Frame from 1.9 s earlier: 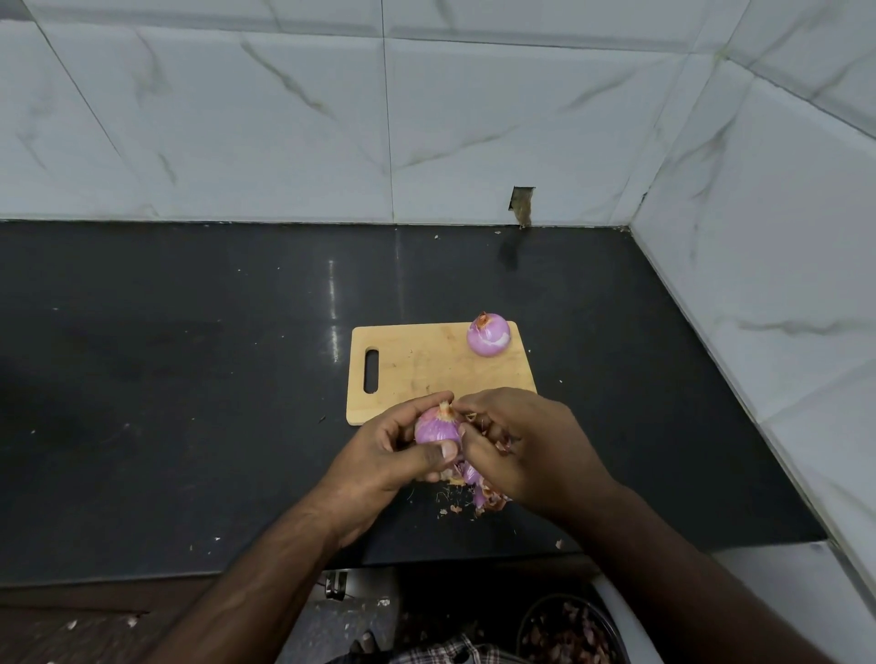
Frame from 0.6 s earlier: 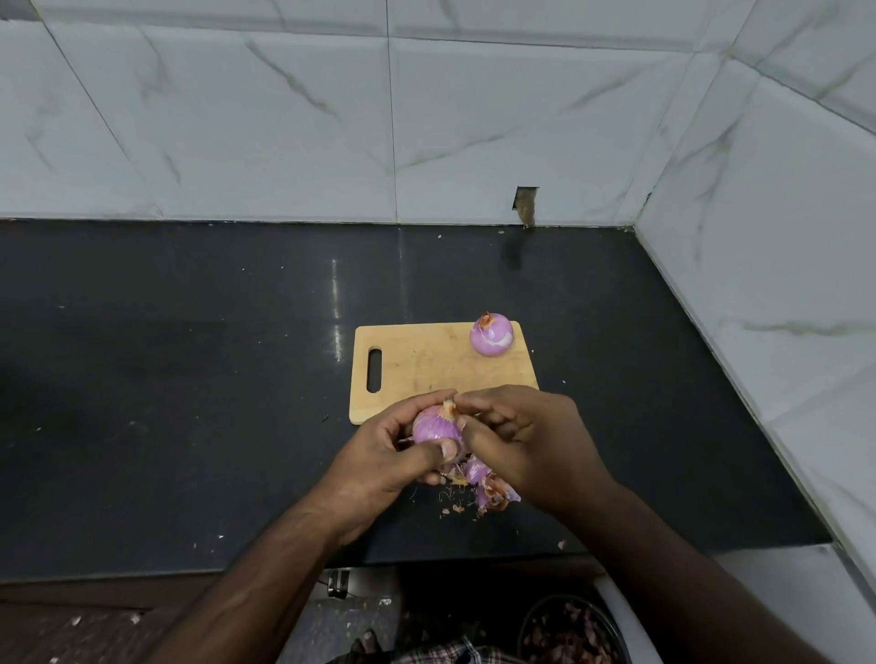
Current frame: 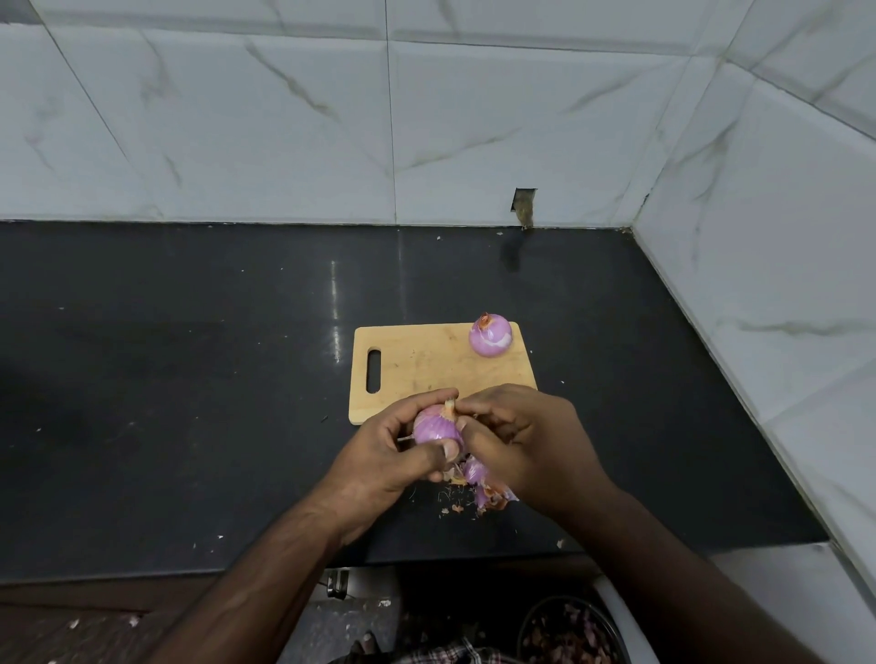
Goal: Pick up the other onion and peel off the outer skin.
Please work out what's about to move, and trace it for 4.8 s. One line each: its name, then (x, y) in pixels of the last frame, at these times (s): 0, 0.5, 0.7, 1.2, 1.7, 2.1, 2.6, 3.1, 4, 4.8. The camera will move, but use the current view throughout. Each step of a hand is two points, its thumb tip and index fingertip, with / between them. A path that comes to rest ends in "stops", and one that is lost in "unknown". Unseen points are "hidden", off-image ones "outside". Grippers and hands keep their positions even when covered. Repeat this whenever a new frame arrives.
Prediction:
red onion: (438, 430) (438, 427) (442, 430) (443, 431) (448, 420) (447, 419) (445, 417) (439, 413) (444, 423) (425, 405)
left hand: (457, 449)/(459, 397) (458, 450)/(459, 393) (458, 455)/(461, 397) (457, 458)/(461, 396) (467, 447)/(455, 393) (465, 445)/(453, 383) (463, 442)/(456, 382) (455, 444)/(446, 379) (441, 419)/(457, 396) (405, 395)/(435, 384)
right hand: (467, 420)/(452, 405) (463, 418)/(448, 402) (467, 420)/(454, 409) (468, 421)/(459, 408) (475, 413)/(465, 404) (470, 414)/(460, 401) (475, 402)/(474, 415) (483, 405)/(473, 413) (466, 409)/(463, 407) (493, 423)/(489, 420)

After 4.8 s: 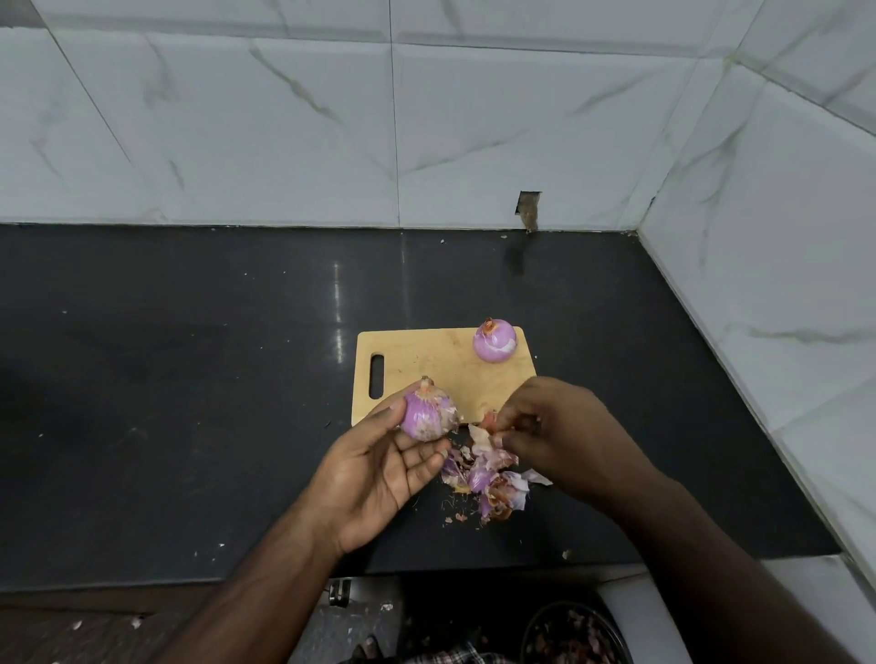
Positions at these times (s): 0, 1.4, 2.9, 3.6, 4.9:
left hand: (408, 404)/(438, 392) (430, 421)/(437, 385) (427, 402)/(452, 405) (440, 422)/(444, 391) (437, 428)/(437, 388)
right hand: (497, 432)/(493, 429) (459, 416)/(454, 423) (438, 429)/(440, 379) (441, 431)/(437, 380) (451, 426)/(440, 394)

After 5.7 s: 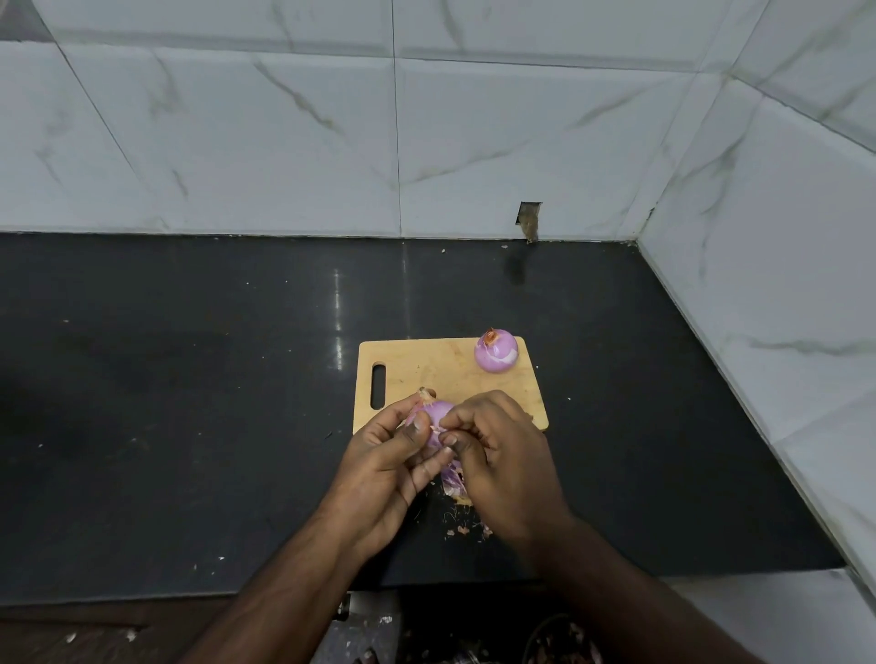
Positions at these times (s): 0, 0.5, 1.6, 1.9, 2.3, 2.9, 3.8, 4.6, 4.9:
red onion: (435, 423) (415, 412) (428, 415) (434, 420) (435, 420) (440, 423) (440, 420) (430, 415) (424, 412)
left hand: (427, 415)/(434, 401) (388, 393)/(437, 411) (406, 401)/(455, 414) (407, 400)/(465, 418) (405, 397)/(467, 419) (415, 398)/(471, 427) (410, 391)/(474, 427) (402, 387)/(465, 423) (396, 387)/(457, 417)
right hand: (457, 432)/(448, 428) (482, 449)/(467, 447) (454, 425)/(458, 402) (454, 432)/(458, 396) (446, 433)/(456, 392) (447, 443)/(470, 403) (487, 422)/(471, 414) (472, 423)/(462, 409) (477, 437)/(471, 428)

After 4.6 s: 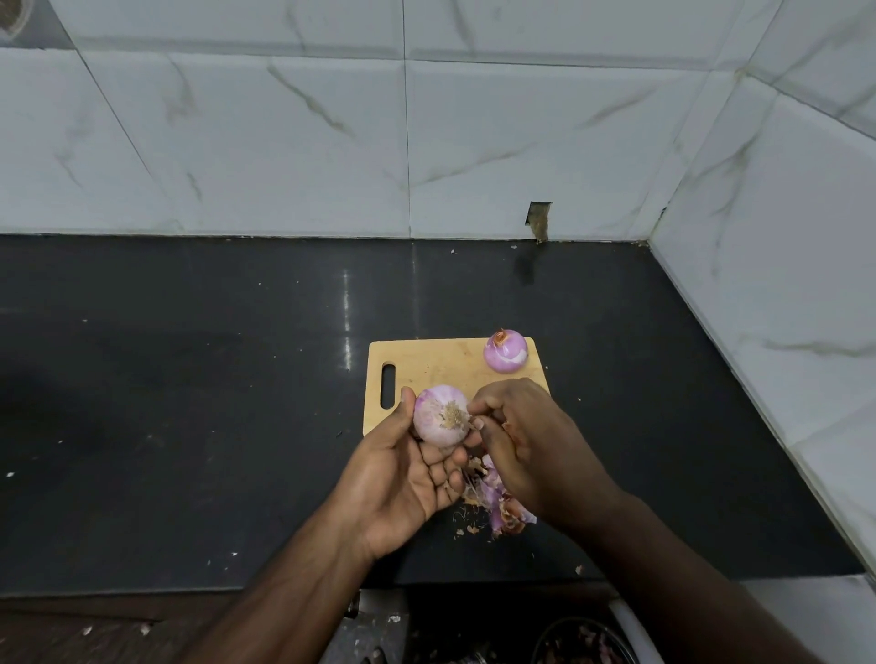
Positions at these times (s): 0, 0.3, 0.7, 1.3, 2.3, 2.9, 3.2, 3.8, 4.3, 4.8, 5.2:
red onion: (441, 415) (435, 411) (440, 413) (415, 404) (418, 407) (454, 421) (444, 427) (454, 436) (457, 434) (458, 428) (461, 424)
left hand: (413, 387)/(476, 423) (406, 387)/(467, 417) (414, 388)/(475, 415) (374, 380)/(442, 404) (400, 386)/(428, 399) (415, 398)/(440, 404) (430, 414)/(448, 400) (439, 424)/(453, 408) (446, 424)/(451, 406) stops
right hand: (482, 422)/(473, 409) (488, 437)/(481, 428) (497, 448)/(489, 439) (491, 453)/(496, 436) (482, 439)/(508, 472) (458, 437)/(459, 390) (463, 435)/(464, 410) (451, 462)/(478, 431) (450, 460)/(476, 431) (460, 435)/(463, 414) (487, 419)/(487, 420)

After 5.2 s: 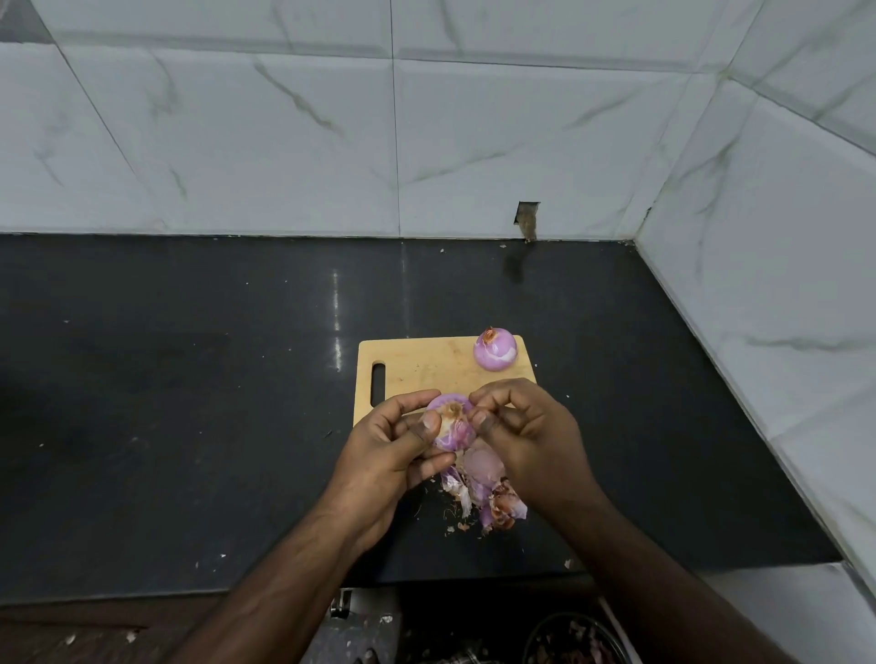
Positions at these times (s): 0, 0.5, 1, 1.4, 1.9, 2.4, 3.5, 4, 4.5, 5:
left hand: (437, 419)/(442, 399) (423, 418)/(442, 396) (438, 423)/(448, 405) (441, 428)/(443, 407) (436, 429)/(440, 408) (431, 431)/(450, 405) (444, 424)/(454, 410) (440, 415)/(448, 407) stops
right hand: (476, 416)/(476, 417) (496, 434)/(488, 430) (451, 453)/(462, 421) (453, 443)/(457, 415) (485, 420)/(477, 412) (513, 435)/(485, 424) (453, 469)/(467, 440) (448, 452)/(457, 424) (453, 452)/(468, 435) (461, 433)/(461, 418)

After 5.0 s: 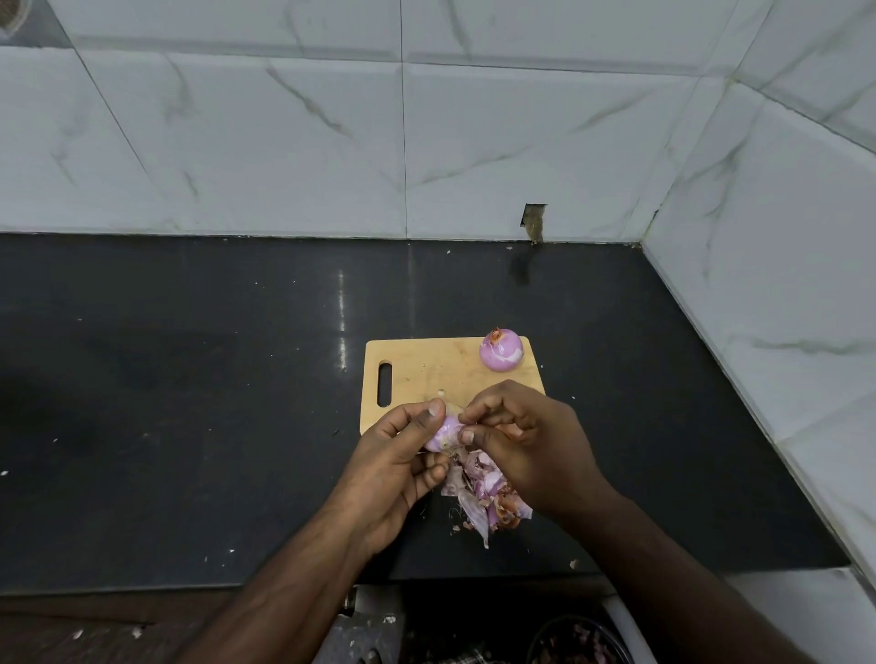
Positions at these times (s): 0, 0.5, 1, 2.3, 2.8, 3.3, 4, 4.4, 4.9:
red onion: (443, 430) (435, 414) (447, 417) (446, 416) (449, 425) (455, 427) (456, 421) (462, 427) (458, 413)
left hand: (449, 409)/(454, 412) (424, 384)/(447, 404) (430, 383)/(470, 426) (443, 408)/(450, 409) (437, 417)/(454, 409) (446, 424)/(454, 407) (443, 415)/(458, 405) (461, 431)/(458, 407) (442, 407)/(464, 391)
right hand: (468, 432)/(468, 417) (470, 447)/(458, 433) (466, 446)/(457, 409) (434, 425)/(453, 395) (478, 412)/(470, 397) (483, 422)/(477, 397) (479, 427)/(476, 416) (494, 415)/(488, 430) (492, 416)/(482, 404)

